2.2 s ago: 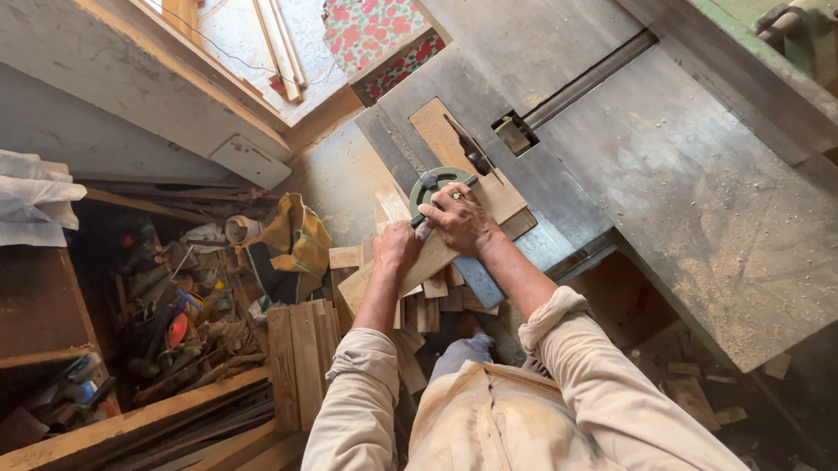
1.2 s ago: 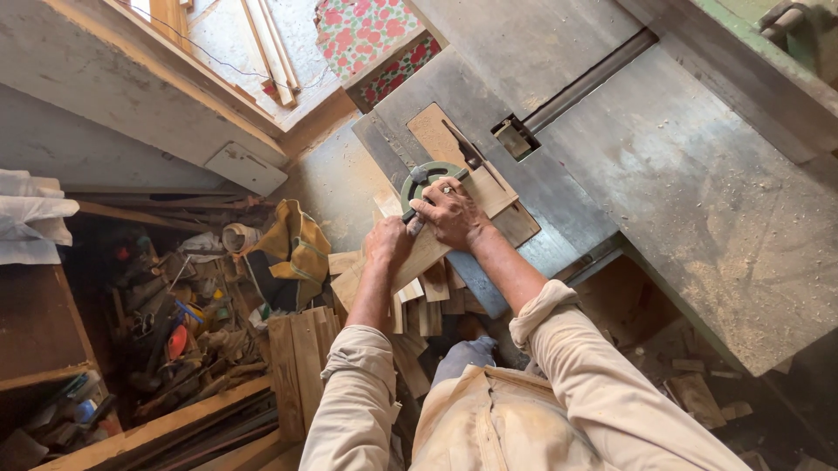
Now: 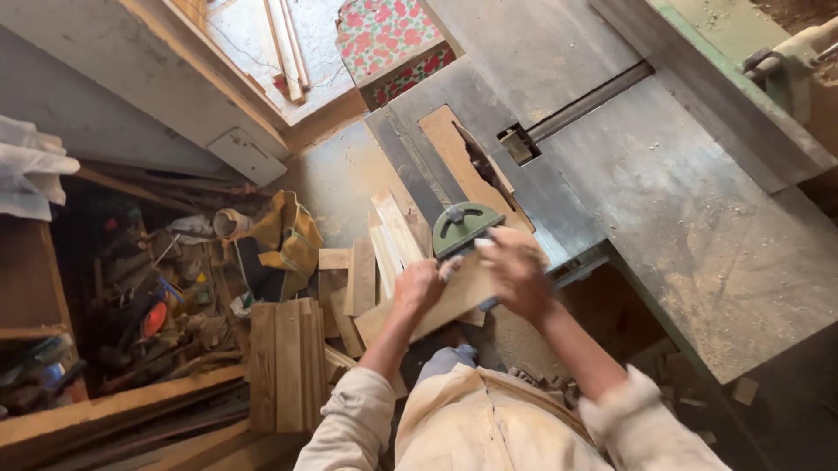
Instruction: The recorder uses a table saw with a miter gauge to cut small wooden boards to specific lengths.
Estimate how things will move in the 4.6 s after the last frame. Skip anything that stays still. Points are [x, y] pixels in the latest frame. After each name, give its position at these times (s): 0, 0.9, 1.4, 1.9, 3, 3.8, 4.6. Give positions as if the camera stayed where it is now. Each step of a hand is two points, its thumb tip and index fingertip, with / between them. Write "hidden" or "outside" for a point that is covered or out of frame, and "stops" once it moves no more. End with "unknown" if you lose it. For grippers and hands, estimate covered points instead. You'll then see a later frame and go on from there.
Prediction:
light wooden board: [448, 292] [716, 86] [582, 105] [615, 331] [396, 240] stops
tan wooden board: [289, 366] [289, 366] [289, 366] [289, 366] [299, 343] [337, 357] [468, 294]
left hand: [457, 260]/[436, 274] [479, 367]/[472, 368] [396, 449]/[392, 456] [381, 421]/[380, 428] [317, 379]/[283, 384] [339, 408]/[306, 382] [449, 328]/[446, 286]
right hand: [491, 266]/[484, 251] [815, 104]/[796, 101] [573, 111]/[585, 103] [512, 359]/[526, 328] [485, 386]/[495, 387] [459, 374]/[465, 370] [467, 295]/[464, 279]

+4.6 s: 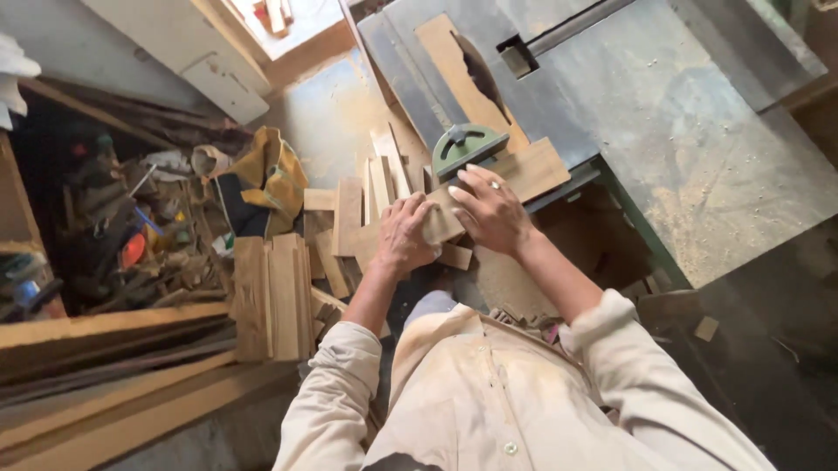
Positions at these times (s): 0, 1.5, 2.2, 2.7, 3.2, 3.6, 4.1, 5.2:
green miter gauge: [466, 148] [453, 130] [452, 124] [452, 121] [456, 131] [452, 126] [450, 122] [443, 107]
tan wooden board: [458, 209] [443, 184] [445, 177] [446, 174] [449, 185] [443, 181] [441, 177] [434, 163]
left hand: [437, 247]/[434, 202] [446, 159]/[421, 174] [443, 154]/[420, 168] [441, 151]/[418, 165] [448, 163]/[425, 177] [443, 156]/[418, 171] [440, 153]/[414, 167] [432, 137]/[409, 153]
right hand: [458, 207]/[455, 189] [448, 151]/[445, 134] [446, 144]/[444, 125] [446, 141]/[443, 123] [451, 155]/[449, 135] [446, 146]/[443, 127] [442, 142]/[439, 125] [436, 126]/[433, 107]

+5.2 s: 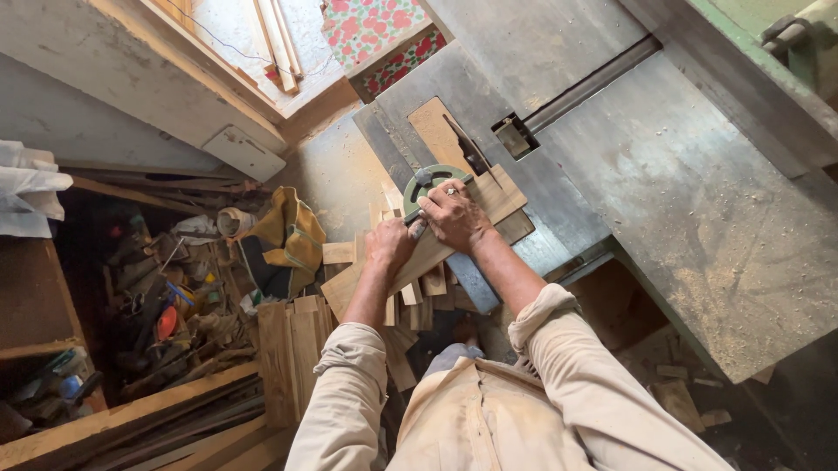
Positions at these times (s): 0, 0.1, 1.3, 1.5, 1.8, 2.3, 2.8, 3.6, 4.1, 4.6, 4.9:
green miter gauge: [435, 184] [434, 182] [428, 176] [454, 215] [459, 225] stops
tan wooden board: [424, 251] [423, 248] [413, 243] [434, 286] [491, 310] [738, 215] [535, 41] [455, 304] [445, 297] [450, 296] [453, 290]
left hand: [424, 220]/[405, 233] [422, 217]/[402, 230] [419, 211]/[400, 223] [445, 250]/[422, 263] [489, 284]/[475, 303] [548, 363]/[529, 362] [426, 387]/[421, 392] [395, 342]/[368, 320] [358, 332]/[373, 328] [401, 318]/[368, 304] [448, 270]/[431, 278]
right hand: [424, 215]/[419, 198] [424, 212]/[419, 195] [418, 204]/[412, 190] [459, 248]/[453, 228] [571, 305]/[595, 288] outside [552, 45]/[585, 20] [423, 332]/[407, 298] [448, 310]/[441, 283] [459, 275]/[451, 252] [460, 267]/[453, 244]

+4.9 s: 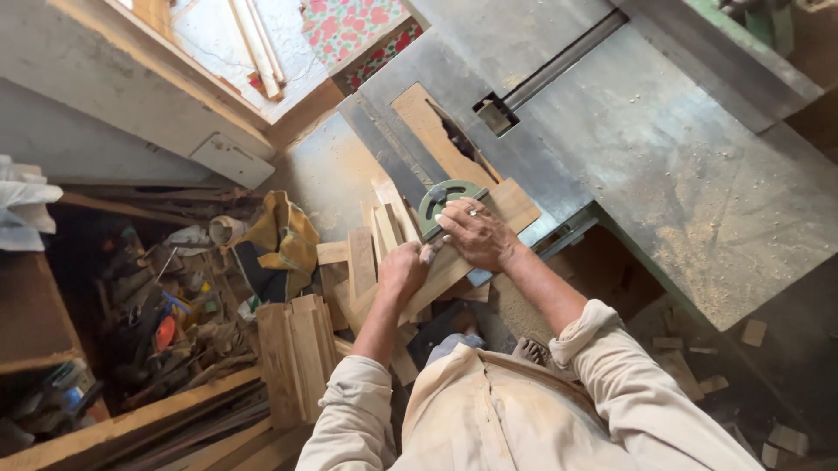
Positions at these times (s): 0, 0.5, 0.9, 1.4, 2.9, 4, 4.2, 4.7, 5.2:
green miter gauge: [449, 203] [449, 178] [482, 183] [436, 193] [433, 184] [435, 179] [443, 184] [437, 184] [433, 179]
tan wooden board: [443, 264] [471, 234] [496, 239] [436, 249] [432, 244] [435, 240] [439, 246] [435, 245] [430, 240]
left hand: [437, 245]/[421, 255] [462, 227]/[446, 238] [513, 218]/[494, 228] [425, 228]/[412, 242] [424, 220]/[408, 235] [426, 217]/[412, 231] [431, 222]/[416, 237] [426, 221]/[412, 236] [420, 218]/[406, 233]
right hand: [447, 240]/[438, 218] [460, 233]/[449, 213] [487, 226]/[483, 210] [439, 228]/[428, 210] [434, 217]/[424, 201] [437, 213]/[427, 198] [441, 218]/[432, 203] [437, 216]/[427, 201] [432, 211]/[423, 197]

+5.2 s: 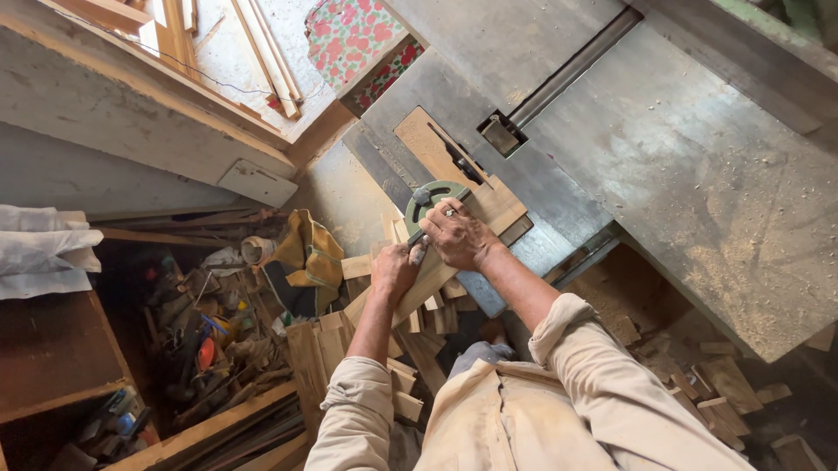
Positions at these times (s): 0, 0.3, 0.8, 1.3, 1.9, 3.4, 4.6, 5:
green miter gauge: [435, 203] [434, 201] [432, 194] [429, 189] [416, 174] [460, 229] stops
tan wooden board: [435, 264] [433, 262] [429, 258] [427, 254] [420, 240] [766, 151] hidden [507, 336]
left hand: [425, 242]/[413, 257] [422, 239]/[411, 255] [420, 234]/[408, 250] [418, 229]/[405, 246] [408, 212]/[398, 229] [529, 400]/[524, 397] outside [412, 428]/[412, 431]
right hand: [434, 237]/[424, 223] [433, 232]/[423, 220] [430, 227]/[419, 215] [426, 223]/[417, 211] [414, 207]/[404, 196] outside unknown

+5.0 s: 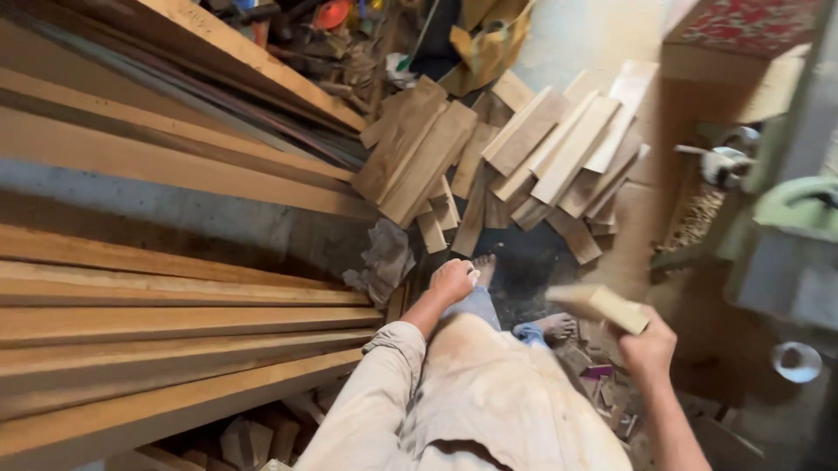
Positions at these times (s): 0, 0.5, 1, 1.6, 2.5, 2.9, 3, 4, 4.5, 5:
green miter gauge: [801, 209] [801, 209] [801, 209] [801, 209] outside [822, 234] [821, 233] [825, 224] [830, 222] [832, 218]
dark-grained wooden board: [398, 137] [398, 137] [418, 129] [569, 246] [743, 284] [709, 270] [711, 270] [716, 264] stops
left hand: [477, 274]/[470, 273] [406, 173]/[394, 163] [410, 168]/[380, 142] [502, 265]/[508, 210] [688, 319]/[733, 253] [790, 271]/[746, 250] [794, 269]/[747, 248] [802, 262]/[752, 243] [807, 259]/[755, 241] [809, 257]/[755, 238]
right hand: [613, 323]/[626, 306] [527, 309]/[531, 313] [571, 378]/[572, 381] [579, 327]/[583, 315] [795, 304]/outside [826, 285]/outside [830, 283]/outside outside outside outside

